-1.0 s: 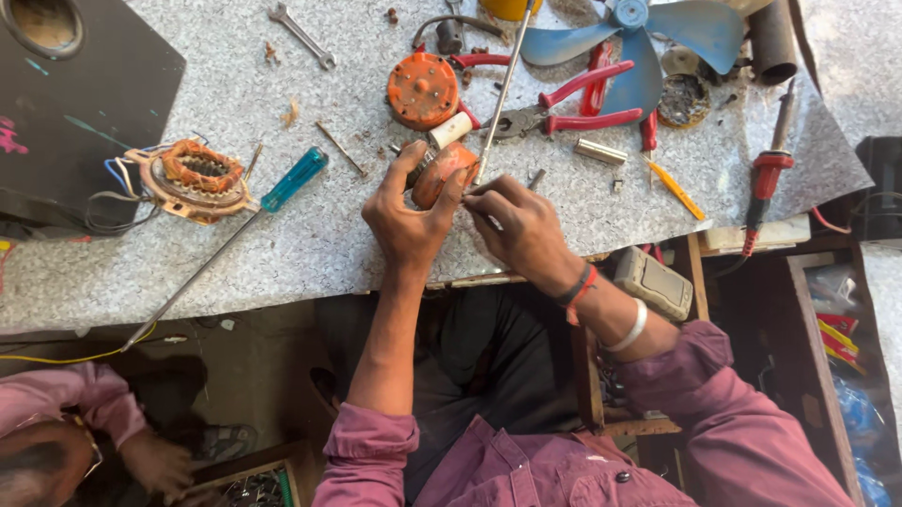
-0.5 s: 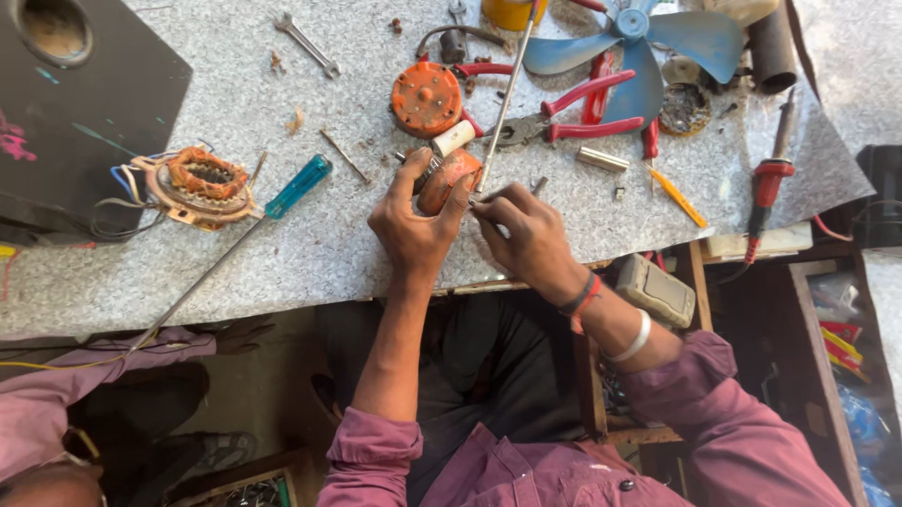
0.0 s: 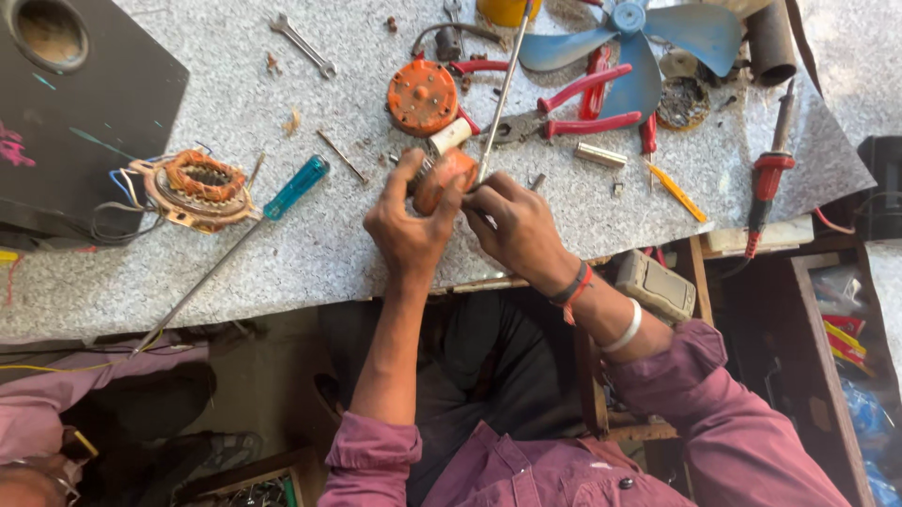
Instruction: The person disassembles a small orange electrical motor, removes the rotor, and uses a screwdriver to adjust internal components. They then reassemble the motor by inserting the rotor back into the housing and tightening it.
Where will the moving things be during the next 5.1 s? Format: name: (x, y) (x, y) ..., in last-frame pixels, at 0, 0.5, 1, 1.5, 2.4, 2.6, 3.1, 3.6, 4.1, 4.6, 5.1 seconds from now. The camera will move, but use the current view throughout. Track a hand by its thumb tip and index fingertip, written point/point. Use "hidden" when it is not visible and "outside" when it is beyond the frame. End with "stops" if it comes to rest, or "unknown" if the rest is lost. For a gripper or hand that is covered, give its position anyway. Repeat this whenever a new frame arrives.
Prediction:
orange motor housing with rotor: (443, 179) (442, 182) (444, 179) (444, 180) (439, 181) (441, 177) (434, 182) stops
left hand: (461, 177)/(417, 153) (463, 181)/(417, 153) (464, 175)/(419, 148) (464, 181)/(418, 152) (458, 179)/(413, 152) (460, 175)/(415, 151) (455, 179)/(410, 153) (456, 180)/(411, 154) (444, 180)/(402, 153) (444, 185)/(403, 166) (444, 181)/(415, 173)
right hand: (471, 213)/(473, 204) (475, 218)/(480, 211) (474, 217)/(479, 208) (469, 217)/(471, 205) (466, 215)/(470, 205) (469, 210)/(472, 201) (462, 212)/(466, 204) (465, 217)/(469, 210) (494, 211)/(498, 205) (460, 211)/(468, 198) (452, 210)/(455, 202)

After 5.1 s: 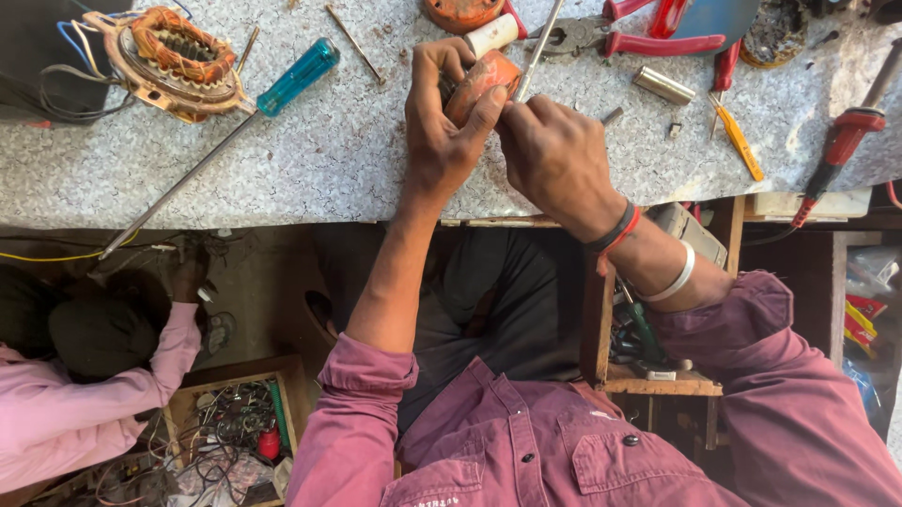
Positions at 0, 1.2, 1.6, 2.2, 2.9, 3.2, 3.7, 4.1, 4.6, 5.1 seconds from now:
orange motor housing with rotor: (479, 87) (486, 84) (491, 87) (500, 85) (510, 83) (504, 92) (502, 93) (502, 98) (509, 85) (499, 95)
small dark piece of sandpaper: hidden hidden hidden (527, 136) (528, 137) (529, 137) (524, 146) (520, 153) (522, 147) (524, 141)
left hand: (499, 89)/(464, 73) (511, 86)/(467, 67) (515, 87)/(472, 71) (520, 89)/(476, 73) (528, 87)/(479, 76) (527, 95)/(479, 80) (523, 93)/(479, 78) (520, 107)/(480, 79) (521, 93)/(483, 67) (507, 106)/(469, 72)
right hand: (499, 130)/(504, 119) (519, 134)/(510, 113) (519, 129)/(514, 109) (522, 106)/(523, 122) (538, 135)/(540, 107) (523, 127)/(533, 131) (534, 140)/(533, 108) (513, 136)/(520, 140) (533, 137)/(533, 123) (513, 121)/(514, 145)

